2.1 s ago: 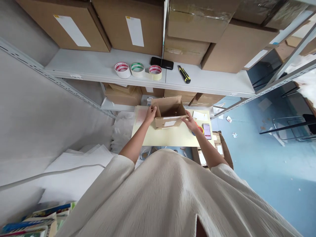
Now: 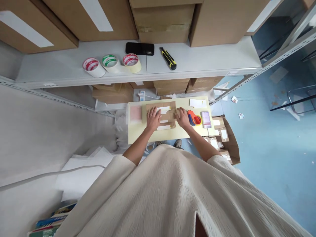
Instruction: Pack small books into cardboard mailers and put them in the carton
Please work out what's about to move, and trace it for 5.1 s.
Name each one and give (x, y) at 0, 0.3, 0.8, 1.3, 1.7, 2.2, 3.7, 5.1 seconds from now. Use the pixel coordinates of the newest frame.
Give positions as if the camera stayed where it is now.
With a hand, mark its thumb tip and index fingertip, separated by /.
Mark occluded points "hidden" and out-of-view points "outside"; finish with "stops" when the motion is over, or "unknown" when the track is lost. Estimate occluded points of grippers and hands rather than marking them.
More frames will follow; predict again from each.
small brown cardboard mailer box: (162, 115) (164, 115) (163, 116) (163, 116) (161, 118) (161, 118) (167, 118) (168, 120)
blue and orange tape dispenser: (194, 118) (194, 117) (191, 115) (169, 104) (168, 106) (166, 107) (169, 110) (169, 110)
left hand: (161, 116)/(162, 110) (162, 115)/(162, 110) (161, 115)/(162, 110) (162, 116)/(163, 110) (155, 105)/(156, 103) (158, 106)/(155, 101) (154, 115)/(151, 113) (165, 119)/(159, 105)
right hand: (177, 114)/(176, 109) (190, 122)/(192, 118) (194, 117)/(194, 116) (171, 111)/(176, 103) (170, 113)/(174, 105) (171, 113)/(173, 106) (180, 114)/(178, 108) (179, 115)/(177, 110)

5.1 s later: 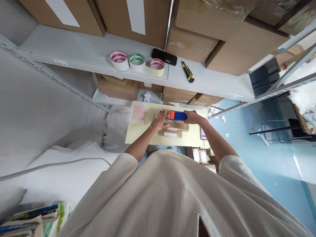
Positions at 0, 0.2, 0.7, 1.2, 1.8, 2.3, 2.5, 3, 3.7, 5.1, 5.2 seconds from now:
blue and orange tape dispenser: (178, 117) (179, 117) (195, 117) (206, 121) (207, 121) (198, 123) (196, 123) (196, 123) (196, 126) (197, 130) (197, 130)
left hand: (169, 124)/(166, 110) (169, 124)/(167, 110) (168, 124)/(166, 110) (171, 125)/(170, 109) (176, 128)/(175, 111) (176, 128)/(174, 110) (176, 128)/(175, 110) (176, 128)/(175, 110) (171, 129)/(170, 111) (159, 118)/(153, 113) (160, 116)/(154, 110)
right hand: (185, 123)/(183, 117) (185, 124)/(184, 118) (199, 123)/(201, 119) (210, 127)/(210, 121) (207, 127)/(209, 122) (204, 130)/(201, 124) (200, 129)/(198, 123) (193, 127)/(194, 122) (194, 130)/(196, 129) unknown

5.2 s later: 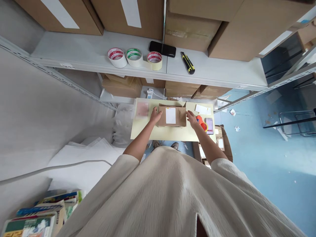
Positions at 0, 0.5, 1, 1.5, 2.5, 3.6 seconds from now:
small brown cardboard mailer box: (172, 115) (173, 106) (174, 107) (175, 107) (172, 107) (171, 107)
left hand: (162, 112)/(156, 106) (159, 103)/(155, 103) (168, 117)/(170, 107) (172, 116)/(171, 117) (162, 114)/(159, 106) (139, 112)/(132, 107)
right hand: (183, 112)/(185, 110) (186, 110)/(188, 107) (191, 114)/(195, 107) (185, 112)/(185, 110) (182, 120)/(182, 109) (182, 120)/(180, 102)

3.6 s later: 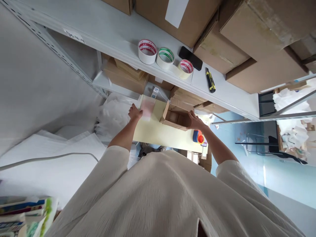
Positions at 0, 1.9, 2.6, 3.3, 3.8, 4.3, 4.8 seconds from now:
small pink book in white foam sleeve: (147, 107) hidden (182, 118) (178, 119) (178, 119) (178, 119) hidden
right hand: (185, 129)/(187, 112) (184, 128)/(186, 111) (185, 127)/(193, 115) (198, 121)/(199, 114) (192, 123)/(191, 116) (192, 123)/(189, 118) (193, 121)/(190, 117)

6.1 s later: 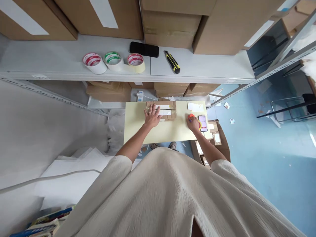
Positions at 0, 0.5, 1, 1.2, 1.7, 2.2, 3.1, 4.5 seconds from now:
blue and orange tape dispenser: (193, 120) (193, 121) (191, 110) (178, 105) (173, 108) (170, 109) (168, 108) (167, 109)
left hand: (161, 116)/(159, 106) (163, 120)/(157, 108) (163, 121)/(158, 110) (164, 120)/(159, 110) (158, 111)/(158, 107) (159, 108)/(155, 103) (141, 112)/(136, 108) (151, 116)/(150, 109)
right hand: (186, 119)/(188, 118) (189, 125)/(191, 125) (192, 110)/(193, 113) (177, 114)/(183, 107) (177, 116)/(178, 108) (175, 117)/(175, 109) (174, 115)/(174, 107) (174, 114)/(173, 107)

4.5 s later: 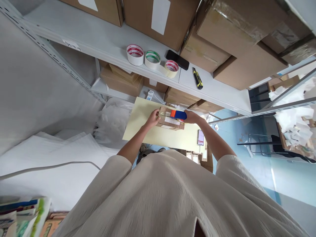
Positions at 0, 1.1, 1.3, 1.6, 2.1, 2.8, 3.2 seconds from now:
blue and orange tape dispenser: (179, 115) (181, 115) (195, 119) (200, 123) (200, 125) (187, 124) (187, 123)
left hand: (160, 117)/(160, 111) (167, 118)/(165, 108) (166, 118)/(163, 107) (167, 119)/(165, 108) (166, 119)/(164, 108) (167, 117)/(164, 108) (166, 117)/(164, 108)
right hand: (183, 122)/(183, 115) (187, 122)/(187, 117) (201, 125)/(200, 120) (206, 130)/(205, 125) (205, 132)/(204, 127) (191, 130)/(190, 124) (188, 130)/(191, 125)

